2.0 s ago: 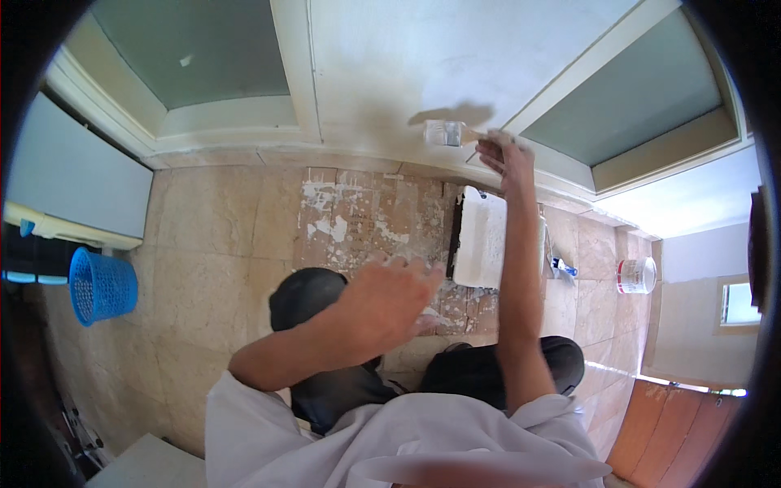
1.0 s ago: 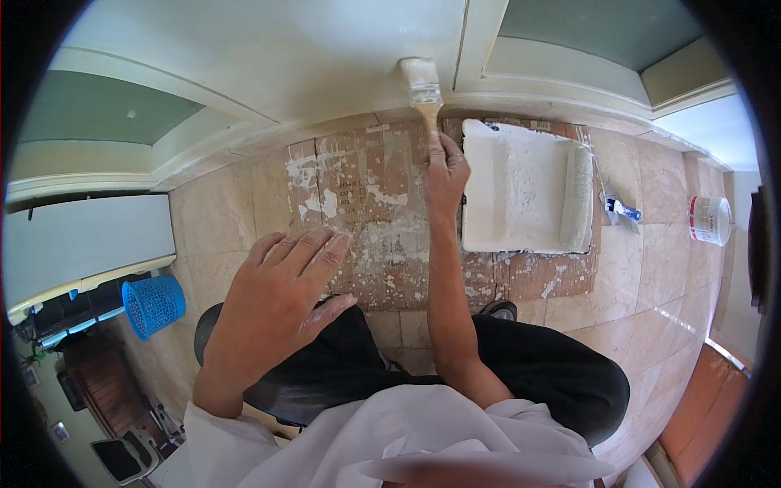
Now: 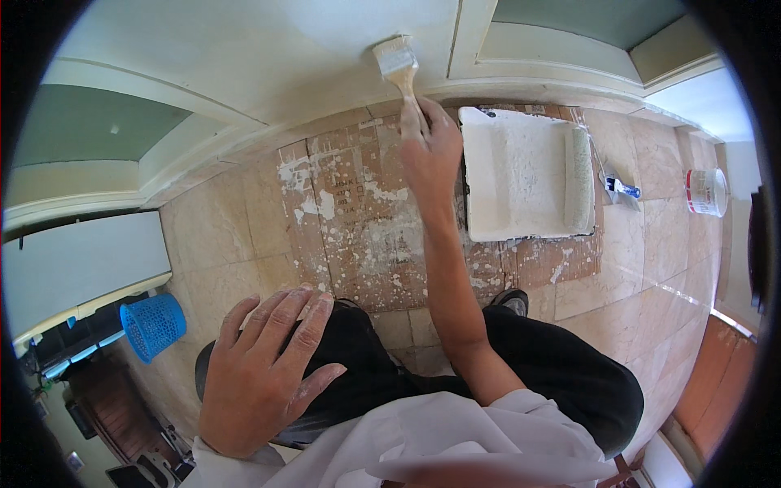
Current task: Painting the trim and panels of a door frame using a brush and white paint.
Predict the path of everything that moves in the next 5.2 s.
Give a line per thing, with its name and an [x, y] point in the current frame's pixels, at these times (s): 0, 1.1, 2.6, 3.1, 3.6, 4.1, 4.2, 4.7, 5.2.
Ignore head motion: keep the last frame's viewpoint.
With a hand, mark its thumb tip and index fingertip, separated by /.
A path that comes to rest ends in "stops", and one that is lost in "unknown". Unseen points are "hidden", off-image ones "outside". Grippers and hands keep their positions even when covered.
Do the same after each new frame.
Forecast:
wooden-handled paintbrush: [404, 78] [536, 180] [541, 171] [549, 183] [549, 134] [457, 96] [451, 99] [452, 82] [445, 89]
right hand: [412, 107]/[413, 102] [543, 186]/[540, 175] [563, 171]/[553, 168] [567, 184]/[561, 182] [584, 146]/[573, 138] [478, 128]/[483, 115] [460, 133]/[469, 122] [440, 118]/[453, 115] [434, 124]/[445, 122]

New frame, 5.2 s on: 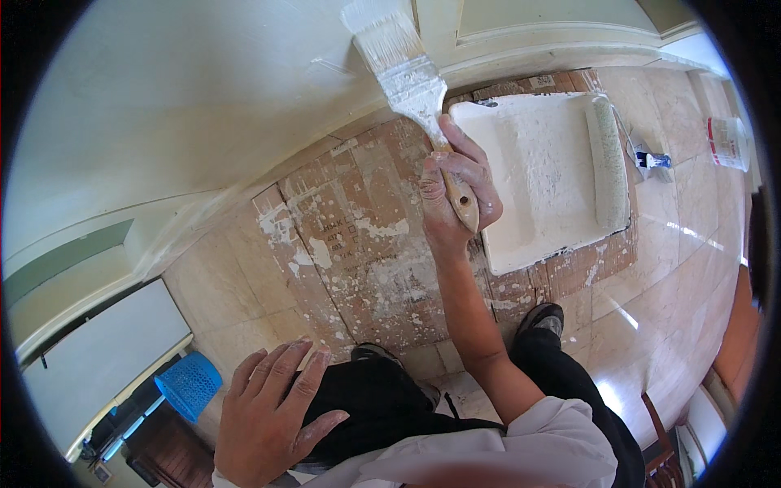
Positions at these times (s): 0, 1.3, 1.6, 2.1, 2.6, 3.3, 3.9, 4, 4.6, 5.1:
wooden-handled paintbrush: [421, 105] [425, 108] [419, 110] [422, 110] [418, 118] [424, 128] [408, 127] [411, 132] [429, 126] [418, 124]
right hand: [416, 163]/[431, 157] [425, 158]/[432, 155] [422, 161]/[429, 159] [424, 155]/[429, 156] [420, 159]/[422, 158] [419, 159]/[424, 150] [402, 168]/[409, 163] [407, 168]/[412, 163] [418, 155]/[425, 153] [412, 163]/[419, 161]

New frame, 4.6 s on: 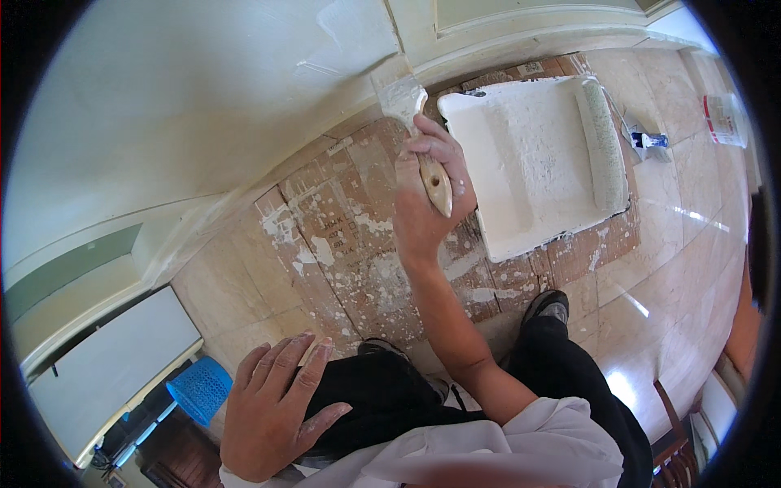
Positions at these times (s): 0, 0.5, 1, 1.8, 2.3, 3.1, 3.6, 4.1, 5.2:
wooden-handled paintbrush: [409, 116] [396, 115] [400, 104] [394, 69] [402, 97] [378, 100] [341, 103] [364, 134] [303, 133]
right hand: [401, 145]/[407, 142] [394, 152]/[400, 149] [392, 143]/[398, 139] [391, 127]/[401, 130] [409, 143]/[413, 136] [380, 149]/[385, 145] [336, 139]/[341, 135] [370, 172]/[373, 170] [317, 181]/[318, 182]

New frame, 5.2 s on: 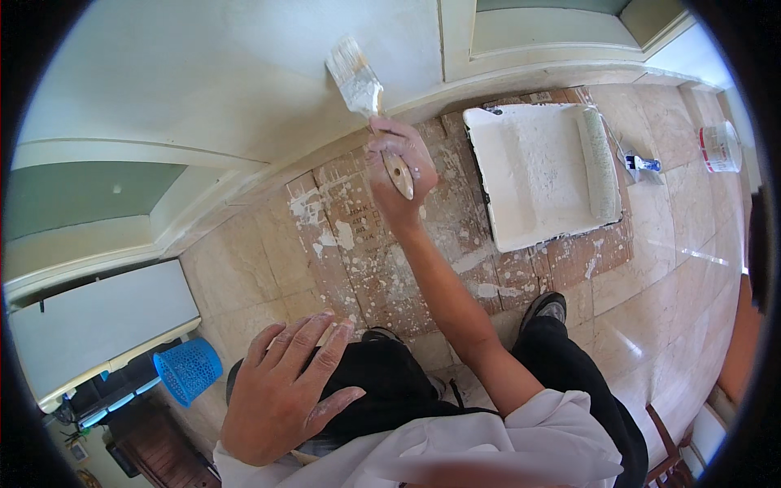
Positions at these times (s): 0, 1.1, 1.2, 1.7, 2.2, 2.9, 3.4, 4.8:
wooden-handled paintbrush: [370, 107] [439, 121] [421, 113] [419, 110] [432, 96] [445, 114] [404, 93] [482, 199]
right hand: [371, 147]/[374, 145] [437, 152]/[443, 151] [422, 145]/[427, 145] [423, 140]/[426, 139] [431, 115]/[432, 113] [443, 134]/[447, 136] [408, 128]/[413, 128] [520, 227]/[543, 219]

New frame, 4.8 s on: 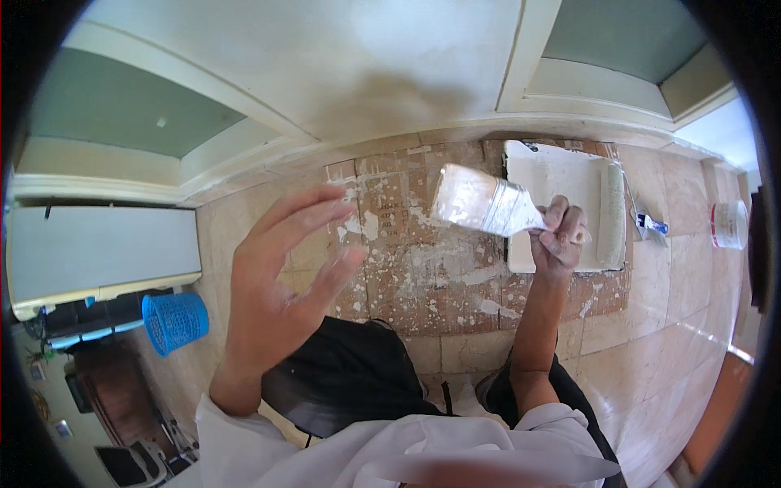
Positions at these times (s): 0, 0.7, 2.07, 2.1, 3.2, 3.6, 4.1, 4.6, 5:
wooden-handled paintbrush: [515, 212] [504, 245] [640, 236] [636, 233] [553, 190] [572, 192] [571, 197] [573, 191] [575, 198]
left hand: [358, 257]/[348, 209] [392, 233]/[390, 214] [488, 198]/[492, 189] [476, 212]/[478, 201] [322, 343]/[318, 288] [320, 348]/[309, 289] [324, 354]/[309, 294] [322, 355]/[300, 298] [331, 353]/[309, 293]
right hand: [542, 241]/[561, 241] [547, 270]/[562, 271] [646, 248]/[647, 245] [640, 243]/[641, 240] [554, 193]/[554, 186] [586, 177]/[584, 187] [591, 185]/[585, 195] [590, 182]/[587, 188] [597, 189]/[593, 189]

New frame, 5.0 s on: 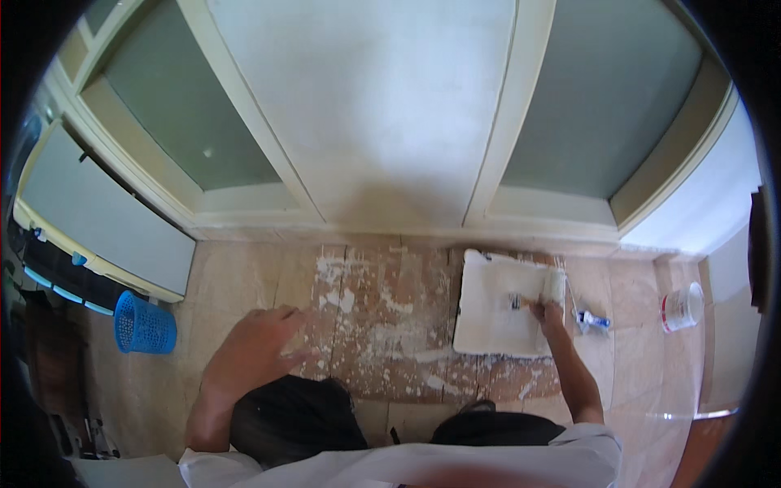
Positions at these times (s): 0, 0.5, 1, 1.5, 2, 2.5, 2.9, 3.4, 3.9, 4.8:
wooden-handled paintbrush: [522, 303] [522, 299] [523, 301] [579, 115] hidden hidden hidden hidden hidden hidden
left hand: [314, 357]/[309, 313] [316, 349]/[312, 304] [320, 346]/[316, 305] [350, 310]/[348, 282] [379, 269]/[372, 256] [325, 271]/[316, 253] [330, 278]/[314, 259] [332, 280]/[316, 263] [335, 280]/[320, 264] [336, 282]/[322, 268]
right hand: [543, 294]/[540, 295] [541, 289]/[538, 292] [540, 290]/[537, 294] [628, 137]/[612, 132] unknown

